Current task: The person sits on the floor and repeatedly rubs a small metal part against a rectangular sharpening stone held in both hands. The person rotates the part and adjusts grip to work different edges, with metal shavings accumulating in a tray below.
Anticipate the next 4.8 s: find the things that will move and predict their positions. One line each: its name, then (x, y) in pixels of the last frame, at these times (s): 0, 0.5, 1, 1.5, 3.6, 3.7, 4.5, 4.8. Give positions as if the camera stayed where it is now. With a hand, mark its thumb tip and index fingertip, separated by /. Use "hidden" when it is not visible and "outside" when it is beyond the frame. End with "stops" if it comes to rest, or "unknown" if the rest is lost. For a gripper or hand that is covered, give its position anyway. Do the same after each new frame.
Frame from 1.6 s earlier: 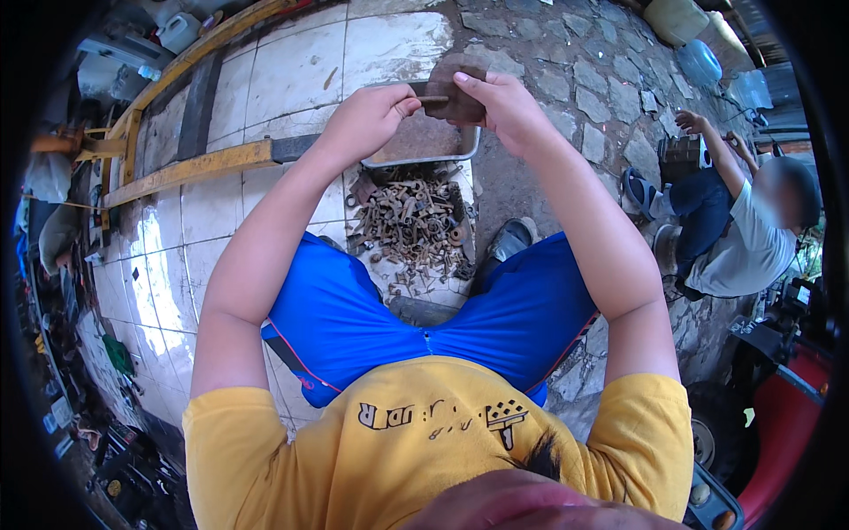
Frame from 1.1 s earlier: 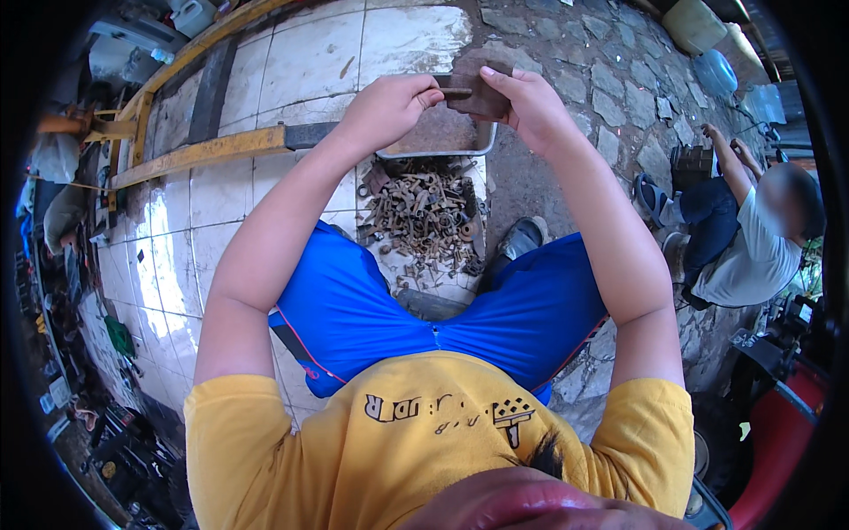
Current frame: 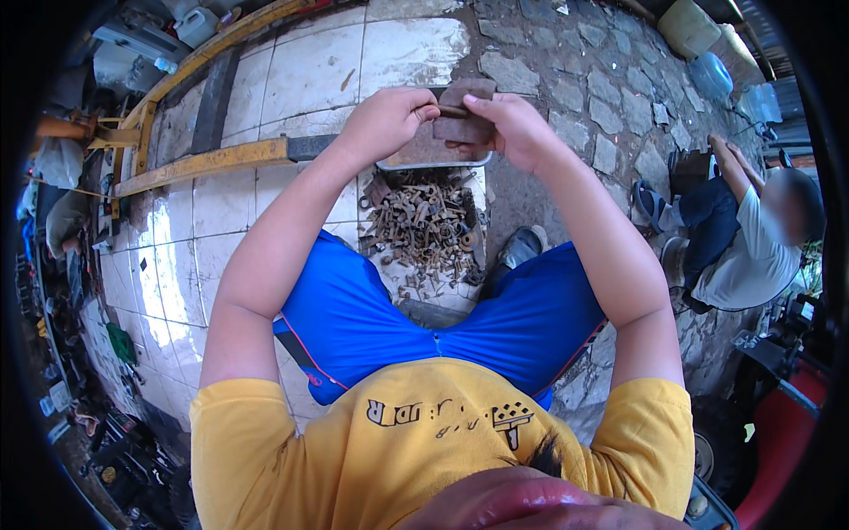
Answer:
brown sandpaper piece: (464, 113) (464, 110) (469, 105) (469, 103) (464, 97) (466, 95) (458, 105) (464, 97)

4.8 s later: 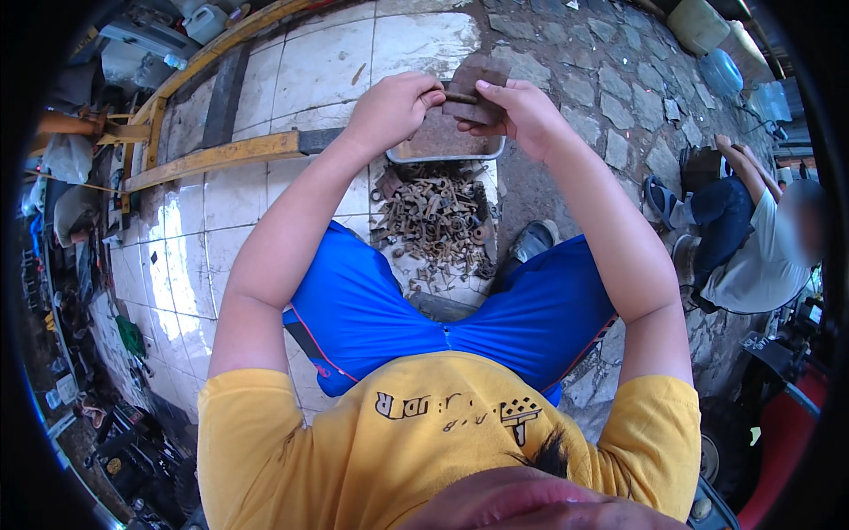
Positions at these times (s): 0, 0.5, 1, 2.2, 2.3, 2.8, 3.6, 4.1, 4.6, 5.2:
long rusty bolt: (455, 97) (456, 96) (455, 97) (454, 105) (455, 100) (451, 96) (448, 96) (455, 93) (448, 87) (429, 71)
left hand: (439, 96)/(437, 94) (438, 98)/(436, 94) (438, 99)/(436, 96) (438, 102)/(434, 99) (437, 101)/(434, 97) (438, 96)/(433, 94) (443, 97)/(440, 99) (439, 95)/(438, 93) (444, 97)/(437, 85) (442, 76)/(446, 63)

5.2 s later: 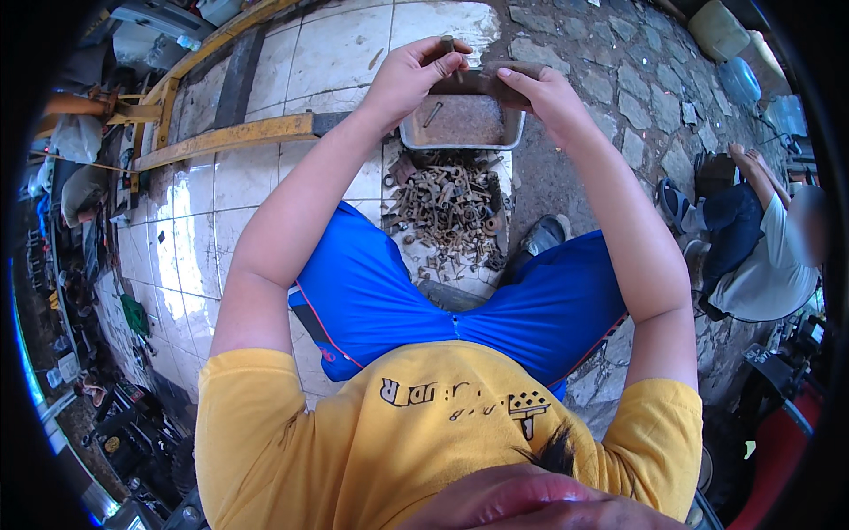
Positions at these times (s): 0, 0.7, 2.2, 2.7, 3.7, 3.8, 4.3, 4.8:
brown sandpaper piece: (512, 83) (499, 88) (496, 96) (501, 92) (504, 83) (490, 103) stops
long rusty bolt: (452, 58) (462, 86) (479, 89) stops
left hand: (466, 64)/(470, 51) (476, 96)/(466, 66) (469, 90)/(462, 89) (467, 88)/(461, 87) (467, 86)/(459, 86) (468, 88)/(460, 87) (470, 90)/(464, 93) (471, 90)/(465, 93)

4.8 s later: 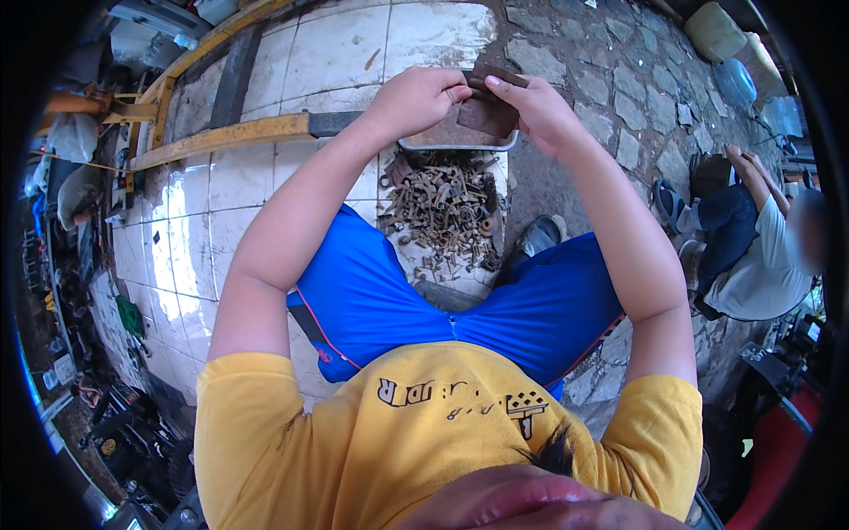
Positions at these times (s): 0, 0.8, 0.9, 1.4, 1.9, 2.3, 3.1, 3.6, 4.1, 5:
brown sandpaper piece: (491, 101) (497, 92) (484, 107) (487, 107) (488, 105) (501, 86) (490, 96) (493, 93) (493, 97) (498, 87)
right hand: (494, 71)/(482, 78) (490, 73)/(476, 83) (484, 78)/(472, 87) (484, 79)/(474, 88) (485, 79)/(476, 88) (500, 64)/(487, 70) (485, 92)/(479, 78) (492, 74)/(479, 71) (491, 75)/(482, 83) (486, 89)/(481, 83)

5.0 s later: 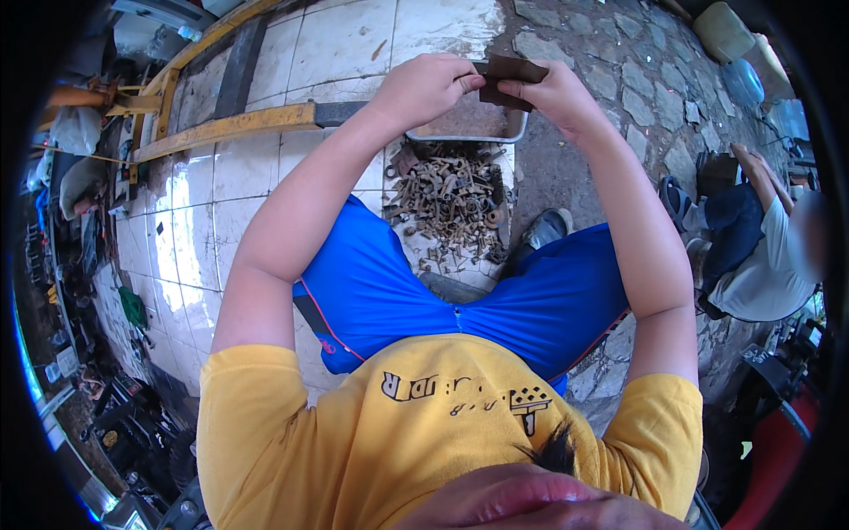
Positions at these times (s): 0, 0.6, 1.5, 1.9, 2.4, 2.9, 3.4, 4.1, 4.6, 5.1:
brown sandpaper piece: (509, 79) (506, 83) (506, 83) (502, 87) (509, 69) (509, 69) (506, 64) (507, 60) (521, 49) (505, 80)
long rusty bolt: (487, 82) (486, 86) (487, 78) (481, 82) (483, 79) (488, 77) (477, 69) (487, 65) (488, 57) (483, 69)
left hand: (473, 84)/(470, 79) (472, 81)/(473, 74) (469, 76)/(473, 69) (473, 88)/(465, 83) (467, 79)/(461, 78) (466, 79)/(464, 76) (469, 70)/(466, 63) (487, 64)/(489, 90) (481, 61)/(489, 85) (480, 62)/(485, 86)
right hand: (497, 81)/(493, 75) (503, 67)/(487, 72) (505, 61)/(492, 73) (499, 70)/(488, 83) (506, 65)/(491, 67) (509, 55)/(489, 66) (495, 68)/(483, 69) (512, 64)/(495, 53) (521, 55)/(507, 48) (504, 76)/(500, 75)

